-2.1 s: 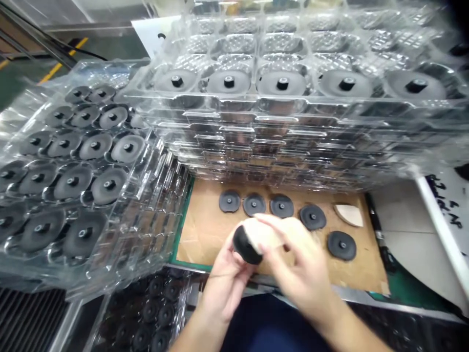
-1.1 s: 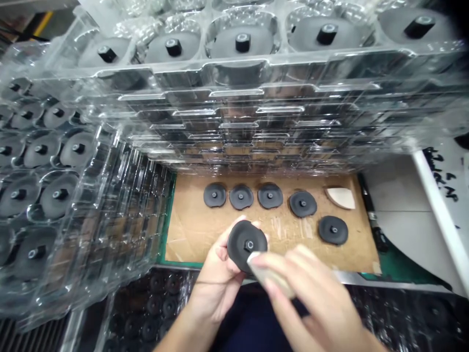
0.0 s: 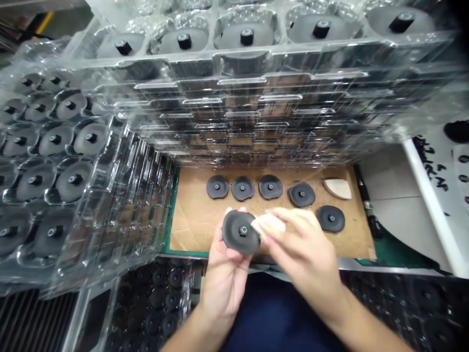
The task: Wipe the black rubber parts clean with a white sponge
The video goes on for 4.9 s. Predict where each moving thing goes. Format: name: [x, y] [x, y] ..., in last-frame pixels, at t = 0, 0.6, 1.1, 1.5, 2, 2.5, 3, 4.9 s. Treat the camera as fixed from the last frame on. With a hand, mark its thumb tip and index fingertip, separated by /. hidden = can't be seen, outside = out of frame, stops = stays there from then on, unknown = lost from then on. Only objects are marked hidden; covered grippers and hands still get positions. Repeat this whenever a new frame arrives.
black oval rubber part: [242, 232] [239, 243] [246, 261] [253, 259] [245, 252] [241, 254] [239, 234] [267, 278]
white wedge sponge: [269, 227] [262, 219] [280, 255] [282, 247] [273, 279] [267, 278] [282, 265] [289, 238]
left hand: [239, 246]/[232, 213] [227, 250]/[228, 214] [234, 257]/[252, 226] [236, 272]/[258, 227] [253, 282]/[226, 223] [254, 287]/[222, 229] [234, 246]/[228, 216] [261, 281]/[271, 246]
right hand: [265, 247]/[251, 237] [266, 236]/[249, 230] [280, 255]/[259, 247] [283, 261]/[263, 257] [272, 278]/[258, 264] [268, 280]/[254, 267] [285, 241]/[273, 251] [290, 253]/[274, 237]

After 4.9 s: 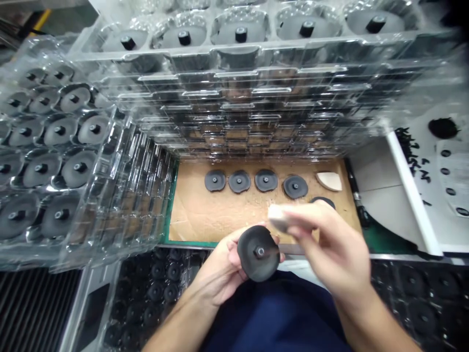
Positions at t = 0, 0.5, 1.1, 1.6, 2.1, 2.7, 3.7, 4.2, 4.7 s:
black oval rubber part: [259, 253] [255, 250] [235, 227] [237, 223] [246, 227] [252, 230] [255, 234] [250, 249] [249, 260]
white wedge sponge: [278, 217] [244, 222] [262, 216] [252, 219] [254, 248] [251, 218] [260, 256] [284, 215] [262, 213]
left hand: [252, 253]/[263, 228] [261, 250]/[260, 226] [239, 238]/[229, 204] [235, 232]/[234, 203] [256, 240]/[246, 208] [254, 226]/[255, 205] [264, 239]/[260, 216] [253, 256]/[249, 218] [256, 292]/[208, 248]
right hand: [279, 230]/[265, 217] [266, 228]/[237, 227] [263, 214]/[251, 209] [263, 219]/[248, 204] [250, 241]/[234, 246] [276, 218]/[252, 225] [263, 247]/[246, 248] [283, 216]/[272, 211] [273, 251]/[266, 230]

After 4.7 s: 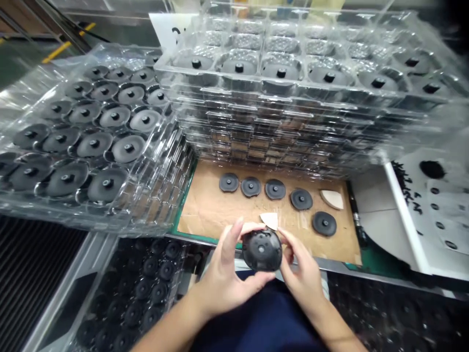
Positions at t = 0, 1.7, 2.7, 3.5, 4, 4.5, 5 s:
black oval rubber part: [262, 250] outside hidden hidden hidden hidden hidden
white wedge sponge: [270, 220] [270, 220] [270, 220] [270, 220] [268, 221] [260, 206] [273, 224]
black oval rubber part: hidden hidden outside [319, 256] [244, 210] [245, 216] [248, 221]
left hand: [266, 279]/[239, 223] outside [216, 227]/[226, 223] [304, 239]/[322, 247] [232, 210]/[242, 199] [230, 216]/[236, 197] [244, 228]/[240, 201]
right hand: [280, 251]/[277, 229] [221, 258]/[228, 251] unknown

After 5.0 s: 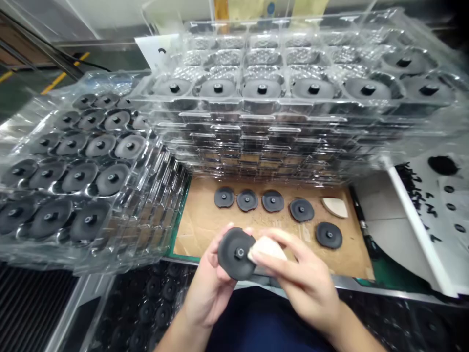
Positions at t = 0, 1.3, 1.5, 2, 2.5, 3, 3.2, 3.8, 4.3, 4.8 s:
white wedge sponge: [267, 251] [266, 257] [272, 234] [259, 248] [280, 276] [259, 281] [251, 264] [279, 287] [282, 269] [270, 268]
black oval rubber part: [238, 253] [245, 243] [246, 240] [241, 241] [233, 231] [244, 254] [256, 243] [261, 256] [249, 238] [249, 245]
left hand: [233, 265]/[231, 227] [249, 261]/[228, 224] [249, 262]/[226, 225] [246, 249]/[229, 223] [230, 237]/[222, 216] [256, 262]/[244, 232] [262, 265]/[253, 235] [266, 268]/[248, 227] [248, 246]/[232, 212] [253, 250]/[233, 220]
right hand: [272, 259]/[250, 252] [272, 266]/[255, 248] [271, 268]/[255, 250] [259, 251]/[244, 234] [289, 263]/[271, 268] [256, 268]/[241, 260] [265, 276]/[249, 263] [287, 286]/[271, 273] [284, 262]/[276, 258] [273, 263]/[259, 260]

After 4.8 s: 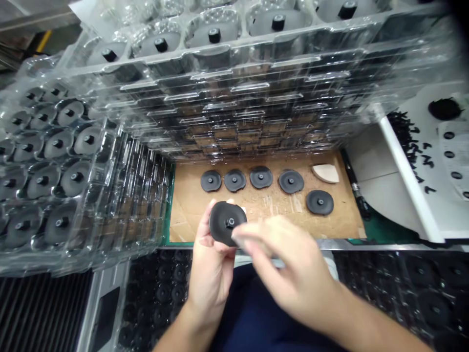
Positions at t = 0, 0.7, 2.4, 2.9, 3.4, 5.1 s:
white wedge sponge: [248, 242] [266, 202] hidden hidden [241, 204] [243, 210]
black oval rubber part: [228, 223] [230, 215] hidden hidden [230, 234] [234, 251]
left hand: [231, 228]/[211, 201] [225, 225]/[221, 199] unknown
right hand: [248, 238]/[233, 237] [261, 214]/[249, 199] [261, 246]/[230, 247] [249, 239]/[227, 241] [250, 206]/[229, 209] [255, 214]/[233, 216]

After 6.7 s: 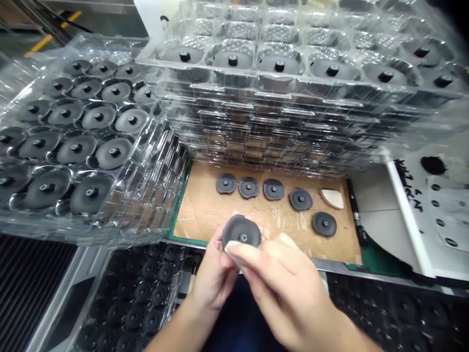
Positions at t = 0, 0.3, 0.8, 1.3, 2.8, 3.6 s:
white wedge sponge: [236, 251] [242, 258] [294, 215] [281, 230] [297, 271] [243, 222]
black oval rubber part: [242, 238] [252, 244] [267, 246] [258, 226] [252, 299] [197, 256]
left hand: [242, 253]/[241, 214] [244, 266]/[250, 224] [253, 260]/[263, 218] [247, 225]/[254, 206] [240, 304]/[272, 260] [167, 251]/[214, 233]
right hand: [254, 265]/[234, 250] [264, 267]/[242, 255] [298, 214]/[283, 207] [276, 236]/[280, 222] [307, 288]/[286, 289] [243, 226]/[240, 216]

